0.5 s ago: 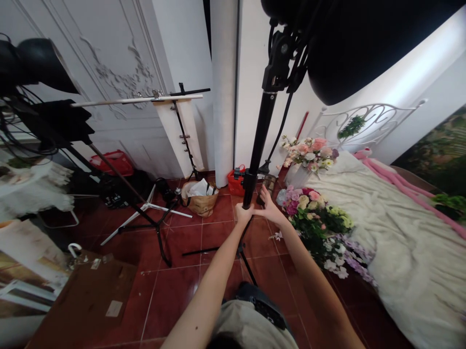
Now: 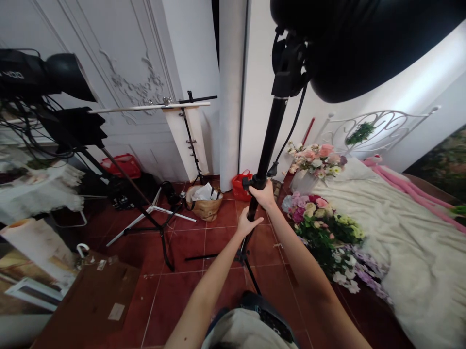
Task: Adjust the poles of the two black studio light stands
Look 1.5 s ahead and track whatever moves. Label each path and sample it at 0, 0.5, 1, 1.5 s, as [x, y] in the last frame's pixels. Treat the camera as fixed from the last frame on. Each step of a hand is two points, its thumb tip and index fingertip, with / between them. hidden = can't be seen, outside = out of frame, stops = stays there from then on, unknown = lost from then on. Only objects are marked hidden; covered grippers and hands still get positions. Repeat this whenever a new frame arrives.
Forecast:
black studio light stand with dome lamp: [268, 147] [265, 161] [258, 186] [257, 189]
right hand: [249, 185]/[250, 184] [247, 191]/[252, 188] [245, 212]/[247, 207] [257, 235]/[261, 218]

